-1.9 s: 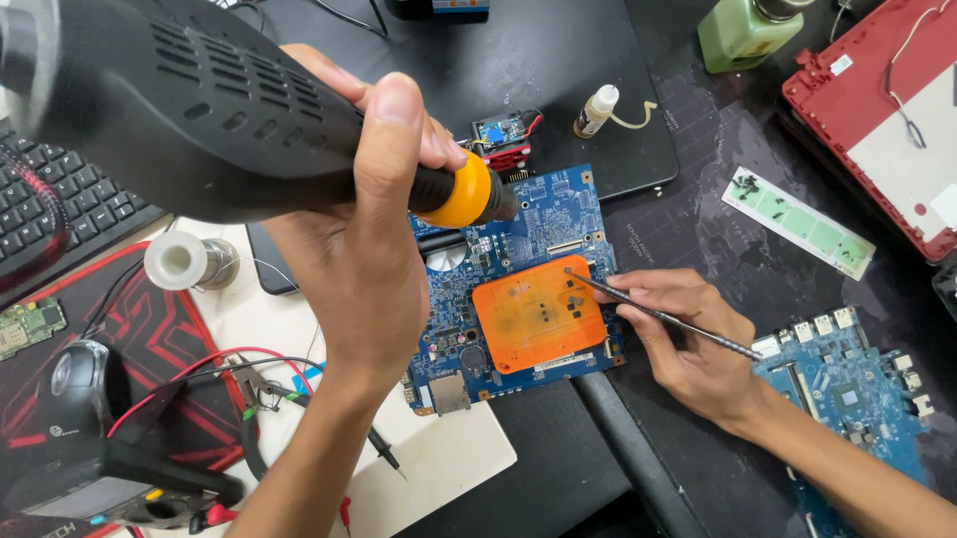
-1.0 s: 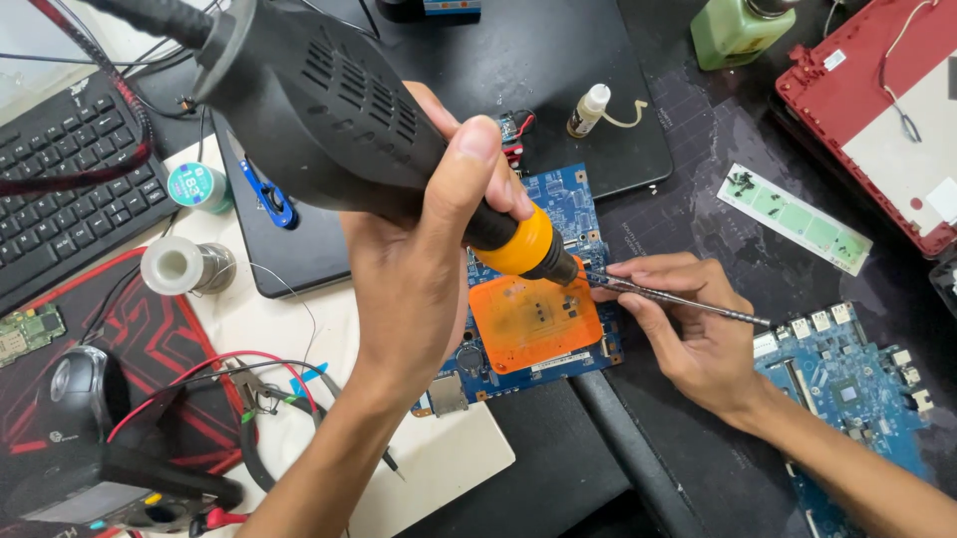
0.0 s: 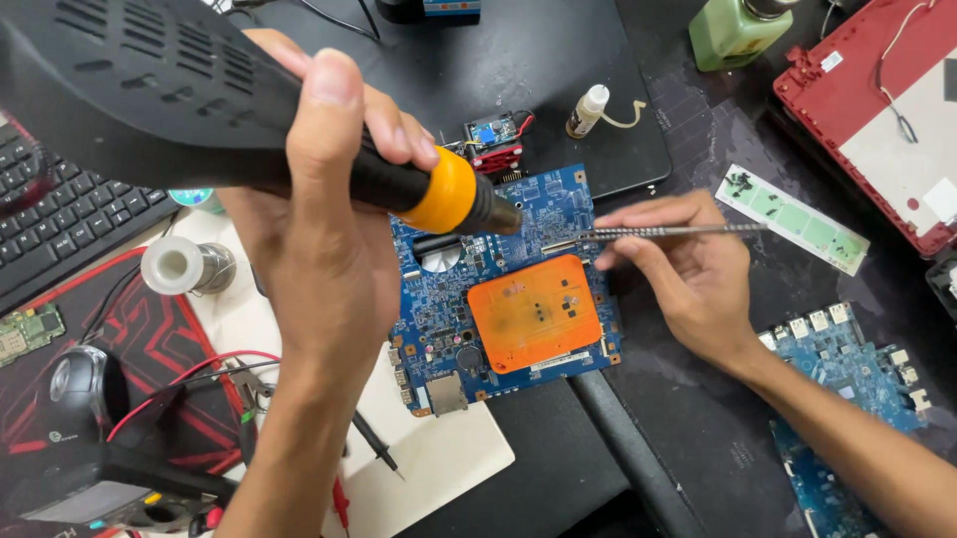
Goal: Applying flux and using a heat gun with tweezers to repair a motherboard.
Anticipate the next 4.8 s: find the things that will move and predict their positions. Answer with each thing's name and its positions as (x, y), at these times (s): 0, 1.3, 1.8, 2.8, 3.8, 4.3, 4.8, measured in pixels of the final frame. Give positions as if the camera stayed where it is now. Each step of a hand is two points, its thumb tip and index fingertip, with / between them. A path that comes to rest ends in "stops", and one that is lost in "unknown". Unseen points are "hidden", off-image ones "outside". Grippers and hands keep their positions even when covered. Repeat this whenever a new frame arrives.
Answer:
black heat gun with yellow collar: (224, 120) (205, 139) (200, 130) (207, 145) (209, 151) (225, 154) (223, 150)
metal tweezers: (661, 232) (599, 176) (594, 180) (592, 188) (585, 198) (582, 208) (581, 209)
left hand: (338, 89)/(326, 101) (309, 87)/(299, 109) (295, 87)/(285, 103) (323, 109)/(298, 118) (326, 119)/(285, 117) (347, 123)/(294, 113) (365, 125)/(313, 115)
right hand: (630, 240)/(635, 221) (566, 191)/(583, 166) (554, 195)/(570, 168) (550, 205)/(569, 180) (544, 209)/(564, 187) (539, 216)/(556, 195) (536, 217)/(553, 195)

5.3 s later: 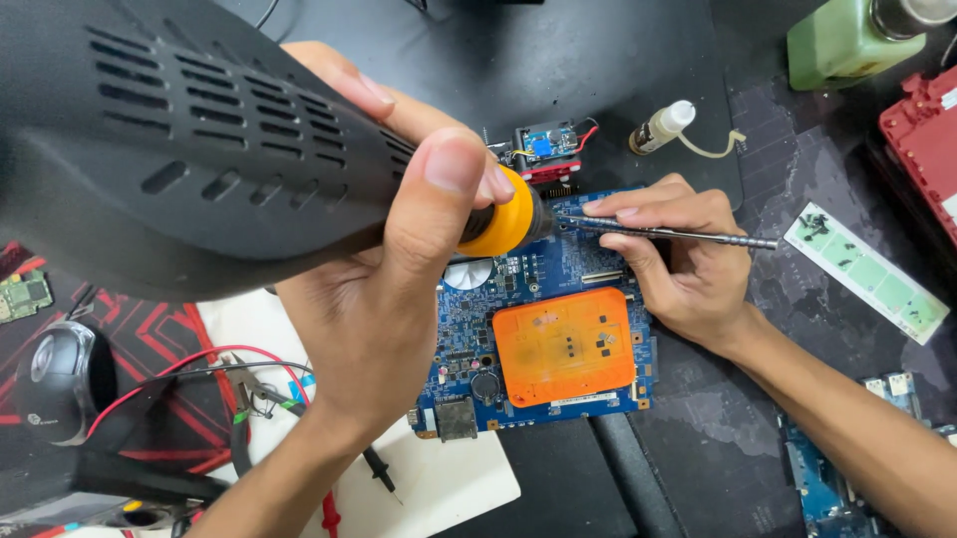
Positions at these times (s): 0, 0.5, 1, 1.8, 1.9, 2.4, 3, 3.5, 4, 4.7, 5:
black heat gun with yellow collar: (266, 164) (260, 162) (263, 151) (267, 151) (267, 150) (260, 152) (310, 158) (408, 179) (424, 176) (292, 157) (268, 152)
metal tweezers: (667, 233) (669, 231) (668, 232) (668, 231) (669, 230) (697, 220) (769, 333) (747, 326) (742, 327) (728, 241) (685, 225)
left hand: (447, 142)/(384, 115) (406, 125)/(351, 117) (411, 119)/(358, 106) (412, 119)/(359, 108) (410, 118)/(357, 105) (411, 118)/(355, 103) (439, 136)/(387, 123) (555, 210)/(518, 184) (570, 210)/(534, 192) (408, 130)/(374, 107) (409, 119)/(363, 106)
right hand: (607, 238)/(637, 217) (609, 238)/(638, 214) (608, 240)/(636, 213) (609, 241)/(637, 214) (608, 240)/(638, 213) (640, 224)/(678, 205) (710, 335)/(741, 307) (694, 333)/(716, 310) (690, 334)/(714, 310) (686, 245)/(709, 226) (637, 229)/(667, 211)

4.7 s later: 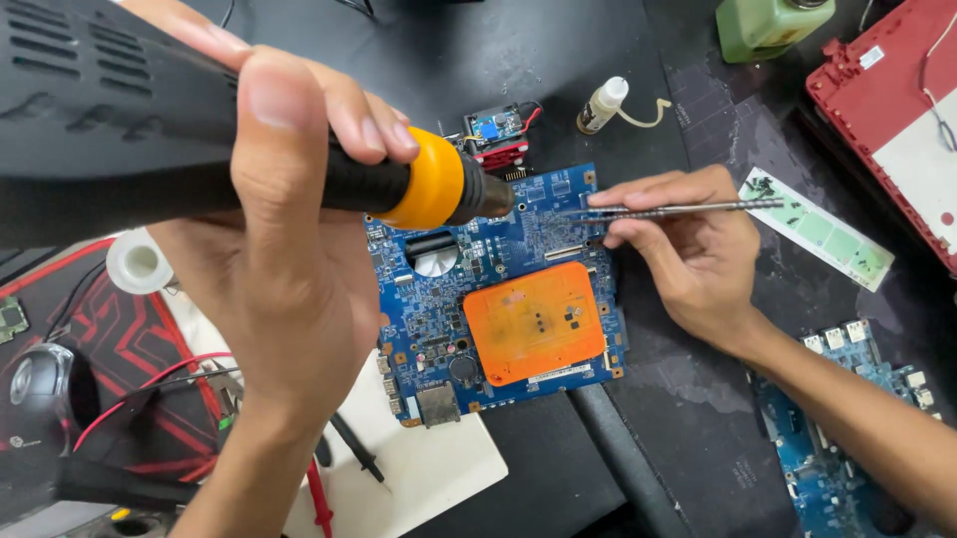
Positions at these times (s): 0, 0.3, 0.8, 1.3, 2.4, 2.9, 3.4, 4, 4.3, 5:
black heat gun with yellow collar: (217, 134) (197, 133) (196, 136) (197, 133) (206, 134) (202, 136) (200, 138) (206, 137) stops
metal tweezers: (665, 211) (624, 200) (632, 202) (626, 203) (625, 194) stops
left hand: (321, 105)/(293, 90) (322, 95)/(284, 90) (344, 113)/(317, 80) (341, 113)/(307, 91) (348, 109)/(309, 93) (336, 109)/(303, 90) (335, 110)/(297, 99) (345, 107)/(301, 96) stops
right hand: (629, 220)/(646, 198) (582, 209)/(605, 187) (586, 210)/(613, 187) (585, 209)/(609, 190) (581, 205)/(602, 181) (584, 201)/(601, 179) (580, 202)/(599, 181) stops

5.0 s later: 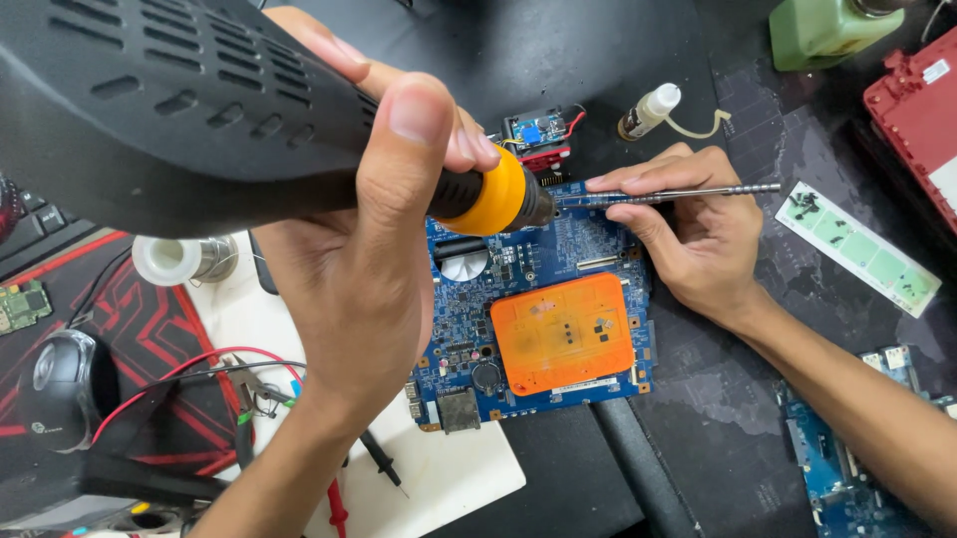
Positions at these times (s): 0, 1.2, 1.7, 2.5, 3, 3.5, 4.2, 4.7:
black heat gun with yellow collar: (266, 123) (264, 123) (265, 124) (275, 120) (272, 126) (270, 123) (251, 133) (219, 134)
metal tweezers: (667, 194) (674, 189) (674, 188) (676, 189) (675, 190) (671, 193) (840, 262) (586, 138)
left hand: (416, 97)/(368, 89) (412, 102)/(365, 85) (409, 95)/(364, 87) (415, 96)/(369, 95) (415, 102)/(373, 92) (415, 98)/(371, 95) (377, 102)/(334, 94) (343, 107)/(307, 99)
right hand: (616, 208)/(639, 185) (623, 203)/(650, 184) (627, 203)/(651, 180) (624, 204)/(649, 181) (624, 203)/(650, 179) (618, 209)/(642, 180) (720, 229)/(713, 215) (557, 169)/(554, 106)

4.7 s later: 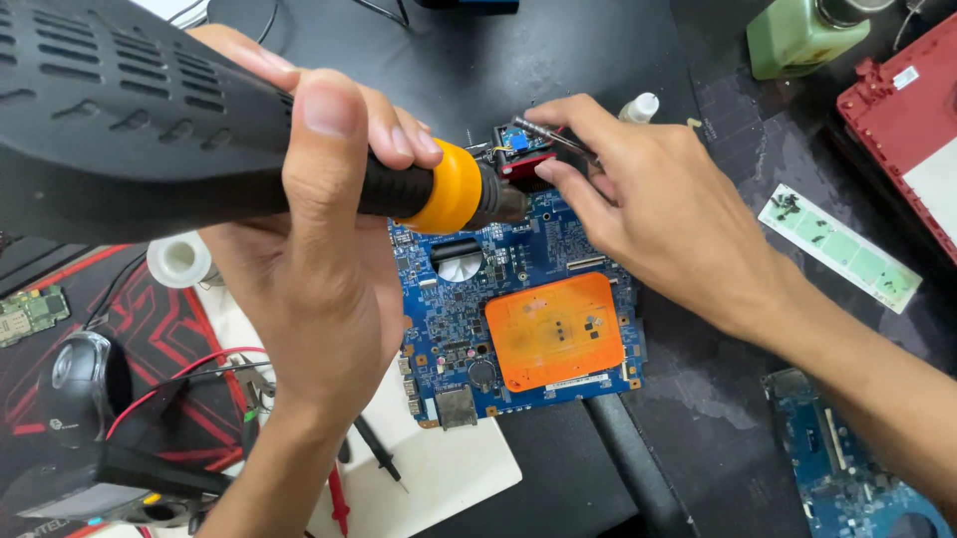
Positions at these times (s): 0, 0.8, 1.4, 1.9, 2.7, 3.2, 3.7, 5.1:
black heat gun with yellow collar: (224, 138) (230, 132) (258, 127) (274, 132) (282, 129) (275, 125) (273, 125) (269, 119)
metal tweezers: (565, 142) (567, 114) (671, 165) (706, 187) (663, 178) (654, 180) (655, 181) (647, 183)
small blue and red circuit module: (525, 149) (541, 140) stops
left hand: (335, 113)/(303, 106) (339, 115)/(307, 104) (379, 99)/(340, 99) (399, 116)/(364, 109) (390, 105)/(351, 100) (393, 115)/(353, 102) stops
right hand: (539, 171)/(535, 113) (553, 156)/(545, 104) (658, 189)/(635, 144) (674, 202)/(691, 173) (635, 191)/(662, 172) (632, 193)/(657, 173) (632, 193)/(657, 173) (625, 196)/(649, 176)

